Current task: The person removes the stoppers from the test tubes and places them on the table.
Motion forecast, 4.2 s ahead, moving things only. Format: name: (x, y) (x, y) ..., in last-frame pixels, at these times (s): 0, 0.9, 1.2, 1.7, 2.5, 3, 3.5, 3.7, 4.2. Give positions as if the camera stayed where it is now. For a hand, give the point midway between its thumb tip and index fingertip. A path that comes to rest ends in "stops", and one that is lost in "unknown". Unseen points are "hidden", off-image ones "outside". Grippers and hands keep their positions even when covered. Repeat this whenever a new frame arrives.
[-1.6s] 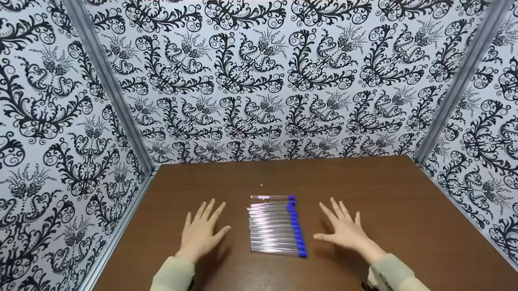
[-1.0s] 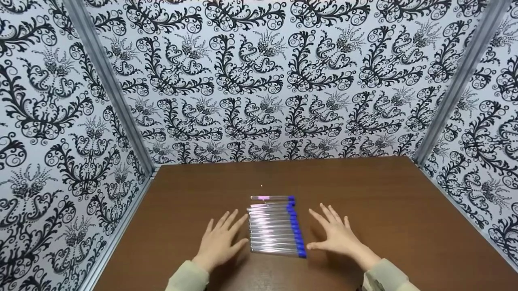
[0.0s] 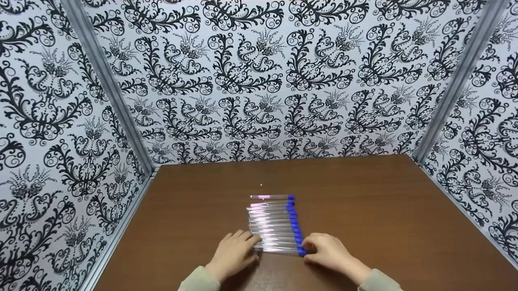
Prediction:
clear glass test tube: (275, 251) (276, 254) (276, 255) (276, 246) (277, 229) stops
blue stopper: (302, 253) (302, 255) (302, 255) (303, 246) (304, 227) stops
left hand: (261, 250) (256, 256) (256, 255) (258, 251) (259, 229) stops
right hand: (305, 256) (305, 257) (305, 257) (308, 248) (304, 230) (306, 229) stops

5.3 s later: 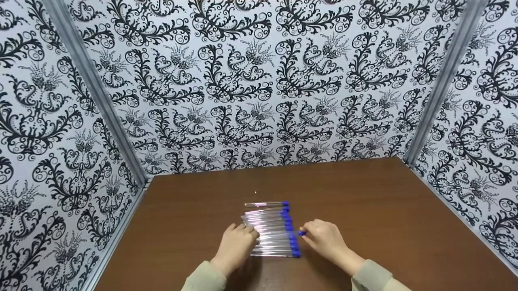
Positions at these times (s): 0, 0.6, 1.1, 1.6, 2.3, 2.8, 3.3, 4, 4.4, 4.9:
clear glass test tube: (274, 235) (274, 236) (274, 236) (274, 232) (273, 233) (273, 232) (272, 232) (273, 242) (277, 252) (278, 260)
blue stopper: (302, 233) (302, 234) (303, 235) (304, 230) (303, 231) (304, 231) (308, 229) (318, 232) (322, 237) (324, 243)
left hand: (257, 242) (258, 243) (258, 243) (259, 238) (258, 240) (258, 240) (255, 239) (257, 248) (261, 257) (260, 263)
right hand: (305, 235) (305, 236) (305, 237) (304, 234) (304, 234) (304, 233) (310, 232) (319, 235) (322, 241) (325, 247)

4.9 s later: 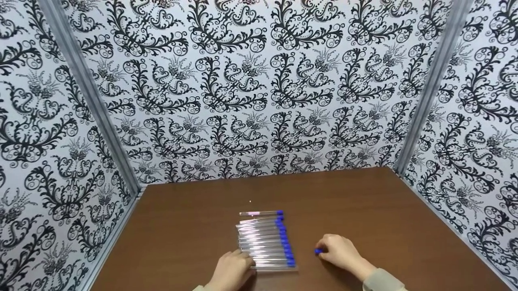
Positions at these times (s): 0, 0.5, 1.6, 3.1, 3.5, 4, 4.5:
left hand: (255, 272) (255, 273) (250, 277) (241, 267) (243, 267) (242, 267) (244, 263)
right hand: (319, 255) (319, 258) (311, 251) (293, 262) stops

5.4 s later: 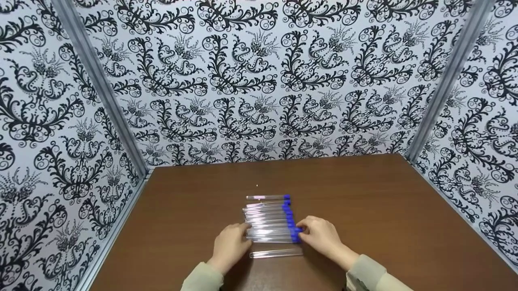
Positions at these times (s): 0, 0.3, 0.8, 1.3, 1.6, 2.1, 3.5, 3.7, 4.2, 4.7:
blue stopper: (299, 230) (298, 229) (297, 225) (299, 223) (298, 224) (299, 225) (299, 225) (299, 225) (303, 223) (310, 221)
right hand: (301, 233) (299, 232) (298, 228) (299, 226) (298, 227) (300, 228) (302, 228) (303, 227) (305, 227) (311, 225)

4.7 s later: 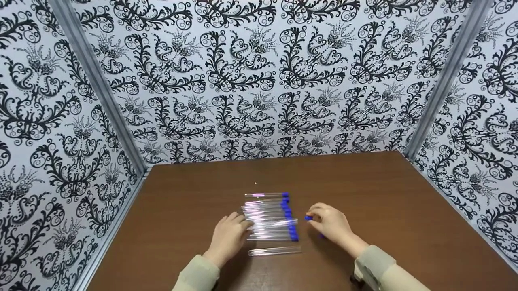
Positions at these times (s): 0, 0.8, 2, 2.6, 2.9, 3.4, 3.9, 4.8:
clear glass test tube: (272, 224) (273, 237) (273, 244) stops
blue stopper: (308, 218) (317, 223) (320, 227) (321, 229) (321, 229) hidden hidden hidden
left hand: (254, 229) (255, 241) (255, 244) (252, 247) (252, 247) (250, 246) (243, 242) (245, 243)
right hand: (310, 222) (318, 226) (320, 227) (323, 228) (322, 227) (313, 227) (300, 239) (296, 238)

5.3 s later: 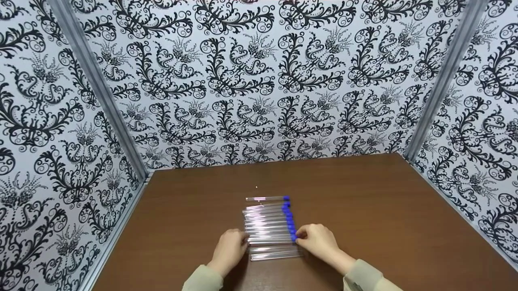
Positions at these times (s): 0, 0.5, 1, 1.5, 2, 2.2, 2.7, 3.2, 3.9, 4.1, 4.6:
clear glass test tube: (270, 240) (271, 229) stops
blue stopper: (295, 238) (297, 226) (298, 223) (297, 223) (298, 223) (299, 225) (299, 226) stops
left hand: (249, 243) (251, 233) (252, 228) (252, 229) (253, 229) (253, 230) (253, 232) (253, 234) (253, 237) (255, 234) (254, 230)
right hand: (298, 241) (300, 228) (301, 226) (299, 226) (300, 225) (301, 227) stops

